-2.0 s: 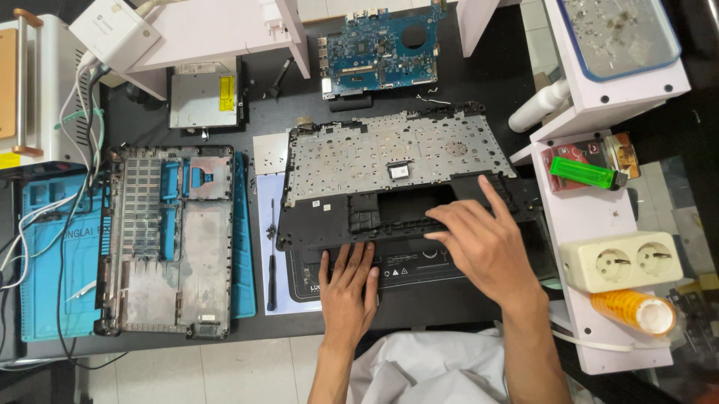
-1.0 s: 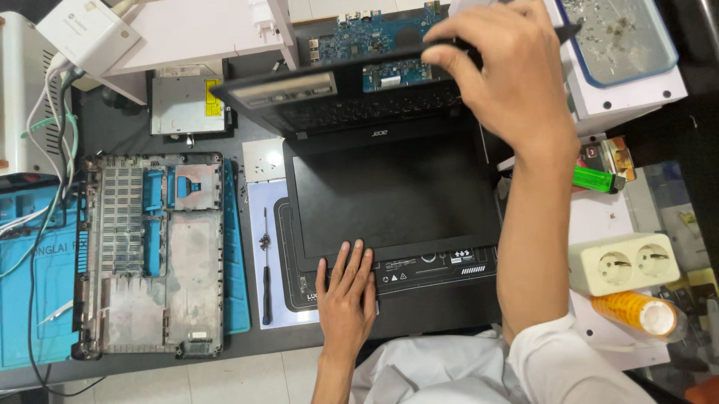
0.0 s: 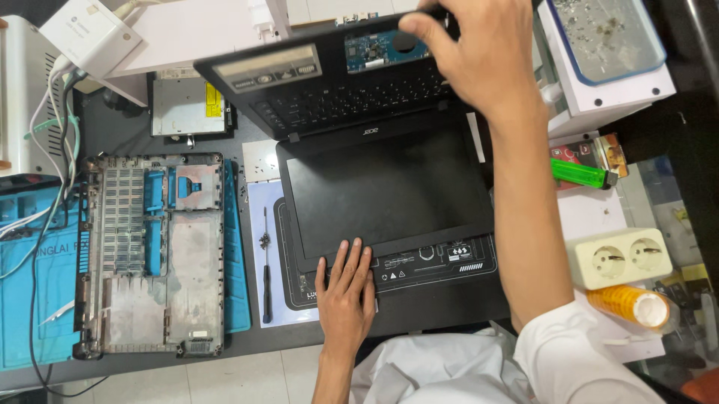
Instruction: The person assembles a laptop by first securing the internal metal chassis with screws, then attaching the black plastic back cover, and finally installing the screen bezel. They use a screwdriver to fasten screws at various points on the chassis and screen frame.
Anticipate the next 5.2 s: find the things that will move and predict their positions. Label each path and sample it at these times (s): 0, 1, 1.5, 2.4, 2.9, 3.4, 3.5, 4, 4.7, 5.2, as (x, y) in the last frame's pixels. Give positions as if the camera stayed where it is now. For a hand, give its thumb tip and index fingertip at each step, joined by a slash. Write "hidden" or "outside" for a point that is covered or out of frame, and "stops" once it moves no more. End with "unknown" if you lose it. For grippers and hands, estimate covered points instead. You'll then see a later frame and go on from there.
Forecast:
black laptop palmrest with metal keyboard plate: (348, 76) (380, 205) (378, 203) (361, 227) (264, 244) (137, 271) (136, 269) (148, 260) stops
laptop screen panel with lid: (384, 193) (379, 213) (379, 213) (379, 213) (379, 213) (379, 213) (379, 213) (379, 213) (379, 187) (386, 183)
left hand: (367, 274)/(367, 250) (285, 268)/(284, 251) (275, 253)/(265, 243) (257, 313)/(262, 283) (212, 368)/(225, 350) (177, 383)/(193, 377) (177, 378)/(193, 374) (183, 363)/(193, 375) (335, 240)/(290, 219) (319, 223)/(272, 212)
right hand: (413, 36)/(434, 21) (408, 278)/(414, 255) (410, 278)/(415, 251) (460, 255)/(464, 213) (364, 191)/(360, 156) (199, 173)/(187, 151) (188, 173)/(177, 152) (285, 176)/(279, 152) (433, 205)/(472, 155) (437, 204)/(470, 156)

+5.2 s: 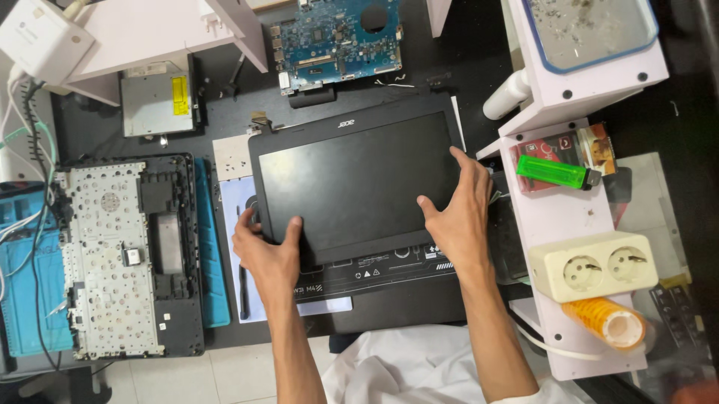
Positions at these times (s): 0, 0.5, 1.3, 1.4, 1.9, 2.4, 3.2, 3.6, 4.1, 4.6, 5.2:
laptop screen panel with lid: (357, 183) (287, 162) (335, 187) (338, 204) (326, 191) (351, 239) (354, 196) (359, 190) stops
black Acer screen bezel: (346, 123) (236, 115) (250, 194) (261, 231) (289, 256) (352, 302) (364, 256) (367, 253) stops
left hand: (298, 221)/(250, 210) (181, 248)/(187, 252) (163, 308)/(220, 265) (225, 282)/(255, 260) (315, 274)/(298, 244) (226, 296)/(236, 269) (271, 250)/(253, 237) (339, 265)/(317, 231) (367, 263)/(363, 233) stops
right hand: (421, 200)/(456, 148) (428, 176)/(468, 130) (427, 181)/(408, 173) (426, 187)/(403, 181) (461, 227)/(447, 184) (449, 218)/(440, 204) (431, 192)/(466, 155) (386, 260)/(384, 217) (382, 266)/(384, 236) (382, 265)/(382, 237) (383, 263)/(387, 247)

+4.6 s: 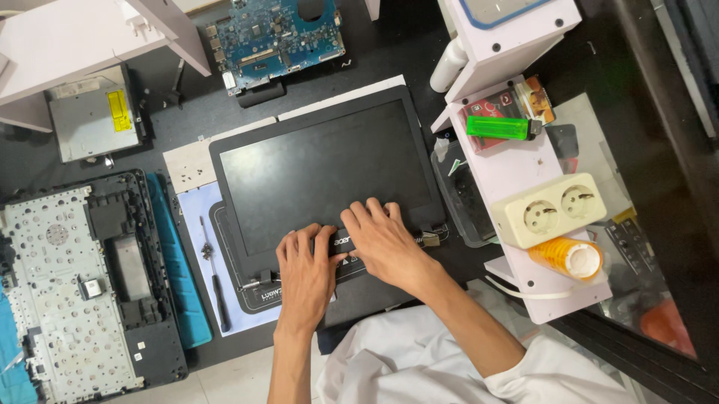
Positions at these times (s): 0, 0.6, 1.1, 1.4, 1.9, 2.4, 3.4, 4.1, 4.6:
left hand: (341, 251)/(331, 226) (341, 251)/(328, 226) (315, 260)/(294, 245) (326, 259)/(292, 250) (333, 264)/(294, 241) (361, 251)/(325, 227) (382, 245)/(365, 214) (387, 242)/(367, 217) (387, 241)/(366, 217)
right hand: (354, 251)/(349, 222) (355, 249)/(356, 233) (349, 257)/(351, 231) (360, 249)/(345, 225) (379, 243)/(346, 214) (387, 245)/(363, 211) (419, 240)/(423, 221) (426, 241)/(428, 230) (426, 241)/(437, 224)

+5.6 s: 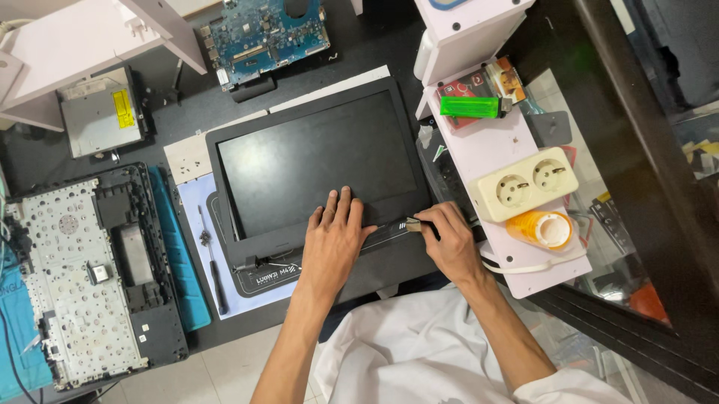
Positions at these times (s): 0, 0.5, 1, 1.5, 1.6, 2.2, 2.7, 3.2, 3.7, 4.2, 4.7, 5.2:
black Acer screen bezel: (334, 226) (332, 230) (332, 225) (329, 224) (329, 220) (313, 189) (273, 97) (221, 200) (295, 249) (290, 259) (179, 270) (136, 287)
left hand: (374, 226)/(353, 203) (376, 227)/(353, 204) (375, 224)/(354, 204) (371, 224)/(351, 201) (371, 222)/(350, 197) (340, 181)/(321, 162) (299, 95)/(288, 86) (248, 201)/(211, 151) (298, 263)/(270, 222) (170, 322)/(156, 311) (153, 377)/(147, 374) (150, 389)/(130, 402)
right hand: (422, 224)/(422, 215) (427, 225)/(427, 225) (416, 225)/(426, 222) (412, 220)/(417, 211) (409, 219)/(413, 209) (405, 216)/(407, 190) (402, 211)/(405, 187) (388, 196)/(391, 172) (381, 196)/(373, 181) (334, 182)/(328, 156) (155, 182)/(125, 154) (106, 209)/(79, 184)

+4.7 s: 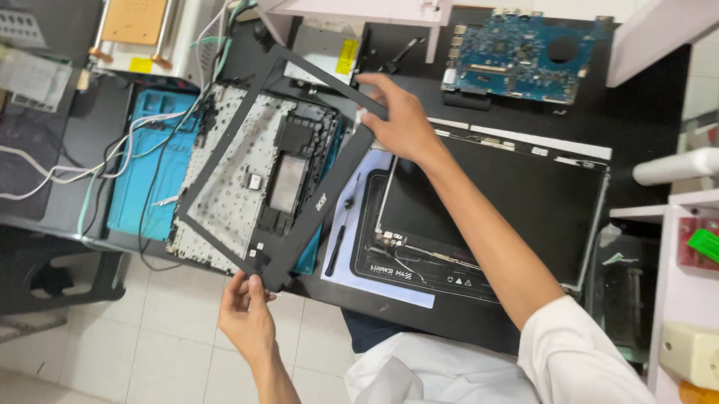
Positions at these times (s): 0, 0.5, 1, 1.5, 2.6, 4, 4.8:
laptop screen panel with lid: (494, 204) (494, 204) (490, 199) (488, 194) (487, 191) (490, 190) (479, 205)
black Acer screen bezel: (321, 202) (283, 195) (295, 191) stops
left hand: (255, 277)/(247, 270) (245, 285)/(223, 284) (393, 228)/(390, 212) (399, 232)/(404, 217) (409, 228)/(408, 220) (405, 226)/(405, 217) (398, 226)/(401, 215)
right hand: (364, 120)/(359, 83) (303, 116)/(297, 84) (515, 201)/(541, 169) (563, 260)/(605, 231) (576, 274)/(590, 257) (576, 275)/(591, 259) (566, 272)/(579, 258)

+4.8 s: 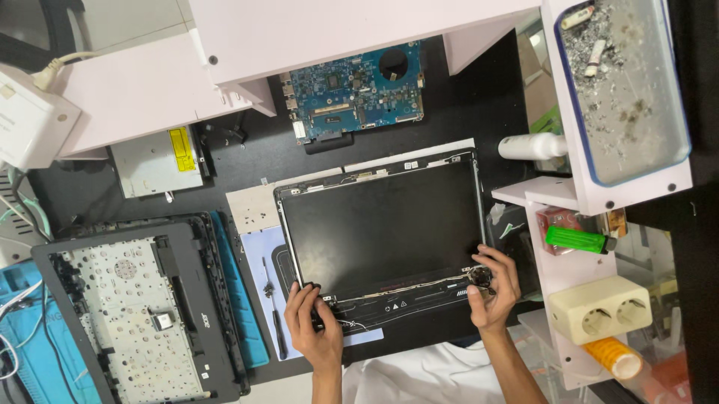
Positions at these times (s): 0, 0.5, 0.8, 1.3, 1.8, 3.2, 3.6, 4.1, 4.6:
laptop screen panel with lid: (382, 229) (382, 229) (385, 233) (398, 241) (399, 253) (398, 248) (399, 239) stops
left hand: (317, 300)/(314, 290) (316, 303)/(314, 292) (315, 306)/(313, 296) (318, 313)/(317, 305) (318, 327)/(321, 313) (319, 323)/(321, 310) (328, 317)/(324, 309) (327, 314)/(321, 306) (323, 314)/(320, 306)
right hand: (471, 284)/(478, 257) (474, 284)/(480, 256) (483, 287)/(485, 262) (493, 288)/(494, 274) (493, 289)/(494, 273) (489, 286)/(489, 276) (490, 276)/(488, 267) (474, 283)/(493, 264) (469, 289)/(480, 272)

